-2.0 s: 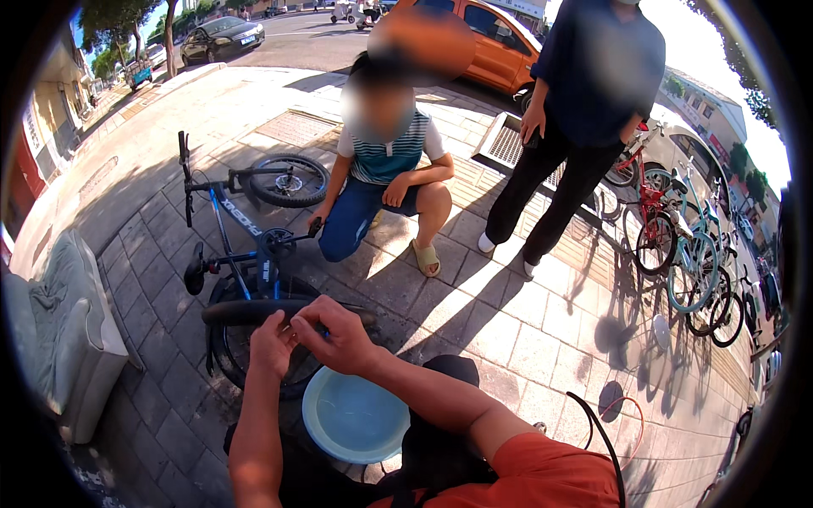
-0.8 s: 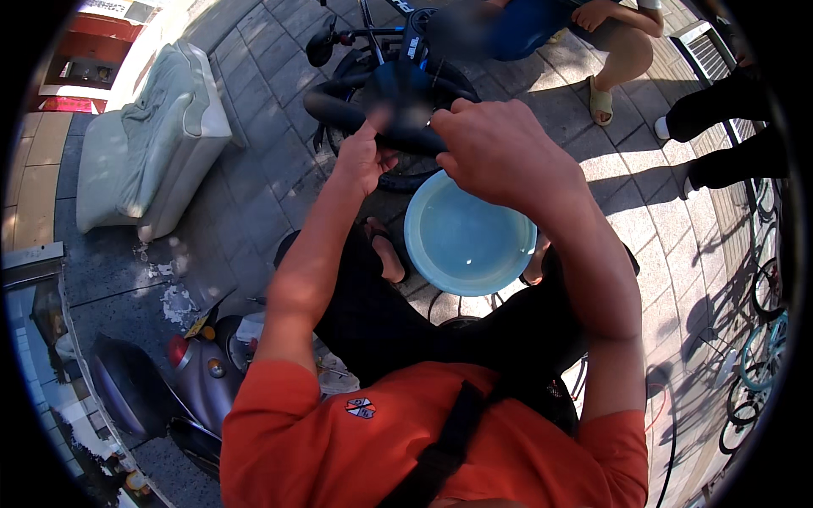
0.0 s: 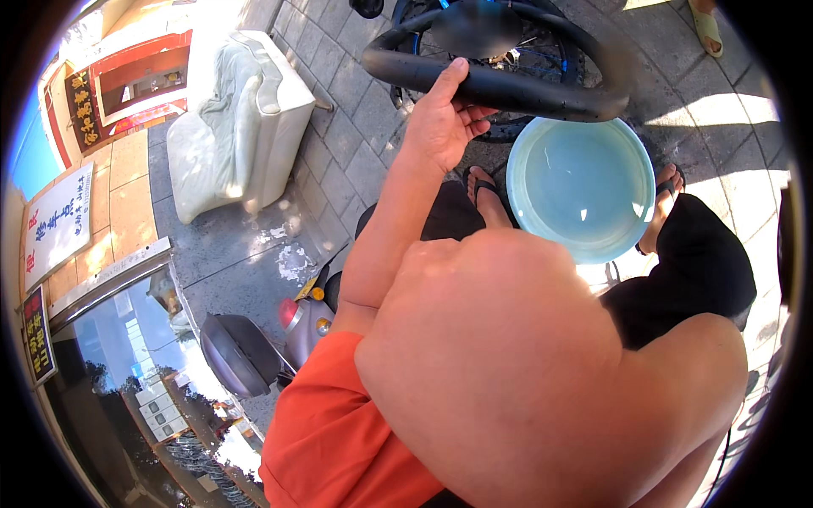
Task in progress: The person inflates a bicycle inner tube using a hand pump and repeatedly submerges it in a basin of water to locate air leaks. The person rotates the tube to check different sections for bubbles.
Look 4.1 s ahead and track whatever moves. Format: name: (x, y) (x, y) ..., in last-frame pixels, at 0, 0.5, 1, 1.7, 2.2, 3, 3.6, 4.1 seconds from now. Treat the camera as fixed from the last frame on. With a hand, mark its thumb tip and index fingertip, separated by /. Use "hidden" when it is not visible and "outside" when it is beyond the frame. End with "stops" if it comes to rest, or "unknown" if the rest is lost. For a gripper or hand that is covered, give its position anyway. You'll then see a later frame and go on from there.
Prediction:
black bicycle inner tube: (498, 84) (505, 93) (482, 108) (483, 95) (480, 124) (479, 112) (490, 123) (491, 121)
left hand: (461, 63)/(481, 80) (468, 69)/(479, 82) (435, 89)/(438, 95) (435, 77)/(445, 89) (395, 89)/(416, 106) (390, 71)/(408, 83) (416, 85)/(426, 92) (415, 81)/(425, 89)
right hand: (454, 419)/(449, 396) (481, 356)/(486, 344) (573, 253)/(570, 246) (594, 246)/(586, 225) (588, 236)/(582, 222) stops

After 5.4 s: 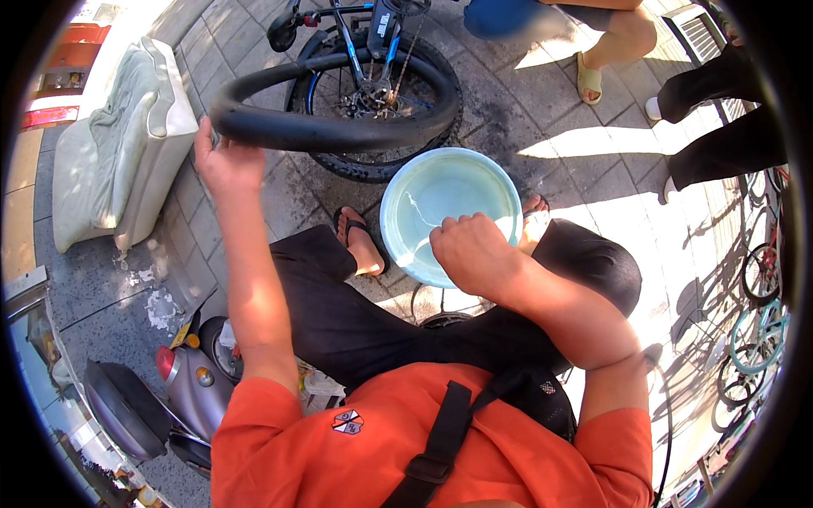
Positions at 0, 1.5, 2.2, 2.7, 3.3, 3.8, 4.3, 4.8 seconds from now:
black bicycle inner tube: (333, 131) (387, 147) (384, 128) (383, 121) (383, 126) (372, 125) (381, 123) (389, 127)
left hand: (206, 117)/(231, 109) (347, 122)/(360, 135) (326, 105)/(342, 116) (322, 99)/(342, 111) (312, 102)/(330, 109) (300, 104)/(320, 111) (296, 102)/(317, 108) (308, 101)/(327, 106)
right hand: (459, 259)/(455, 250) (452, 249)/(448, 244) (400, 321)/(395, 307) (446, 462)/(421, 439) (368, 481)/(336, 465) (312, 471)/(282, 451) (214, 491)/(185, 473) outside

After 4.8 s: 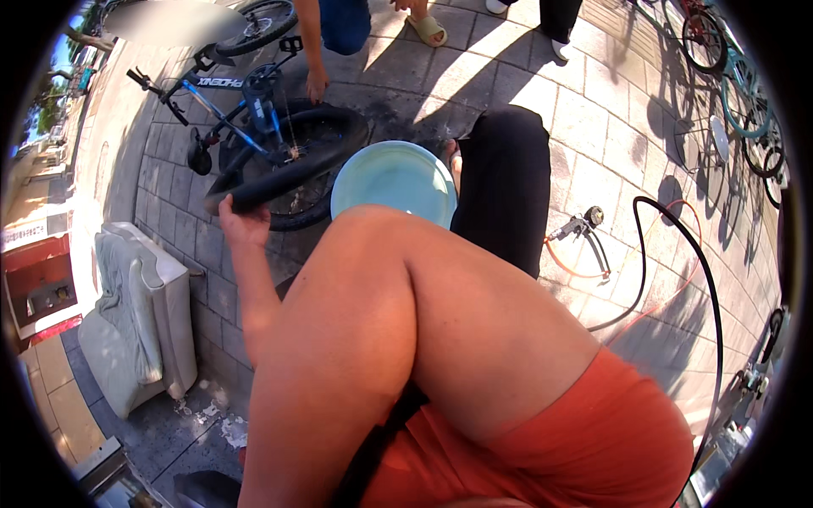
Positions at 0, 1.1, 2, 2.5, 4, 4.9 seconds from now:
black bicycle inner tube: (290, 175) (292, 190) (278, 207) (242, 152) (205, 114) (272, 137)
left hand: (228, 194)/(243, 191) (249, 194)/(261, 210) (211, 212)/(217, 229) (220, 181)/(191, 189) (197, 177)/(197, 201) (245, 184)/(217, 177)
right hand: outside (417, 359)/(407, 353) (329, 136)/(339, 130) (363, 116)/(360, 99) (374, 112)/(375, 95) (370, 120)/(374, 107)

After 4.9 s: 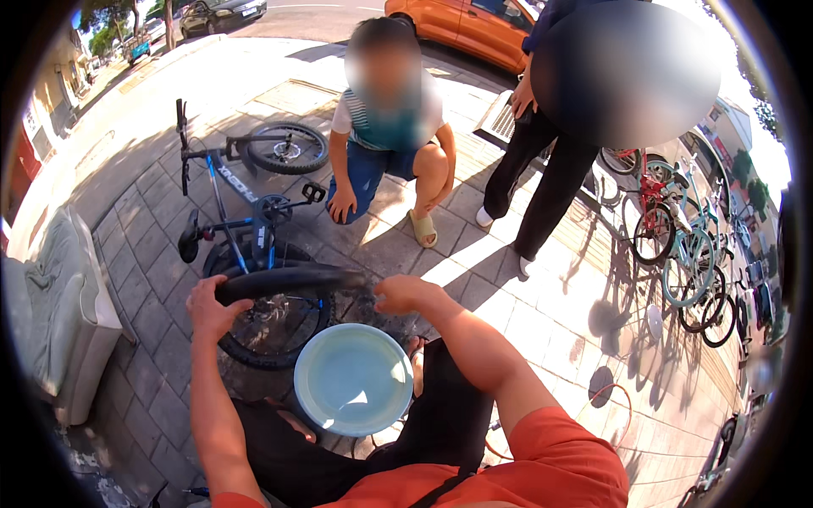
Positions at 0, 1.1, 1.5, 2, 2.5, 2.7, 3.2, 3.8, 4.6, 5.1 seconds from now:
black bicycle inner tube: (290, 279) (291, 308) (292, 314) (293, 315) (294, 318) (296, 319) (290, 322) (289, 326) (291, 332) (256, 258)
left hand: (249, 306)/(224, 281) (258, 342)/(245, 306) (258, 345)/(245, 310) (256, 348)/(246, 311) (256, 349)/(246, 311) (257, 350)/(248, 311) (261, 347)/(255, 315) (258, 354)/(251, 318) (258, 355)/(252, 318) (205, 276)/(183, 268)
right hand: (378, 307)/(382, 295) (376, 306)/(386, 303) (374, 305)/(385, 300) (375, 305)/(383, 301) (376, 306)/(385, 302) (378, 307)/(388, 303) (389, 299)/(392, 285) (378, 306)/(383, 292) (380, 305)/(384, 290) (405, 221)/(413, 222)

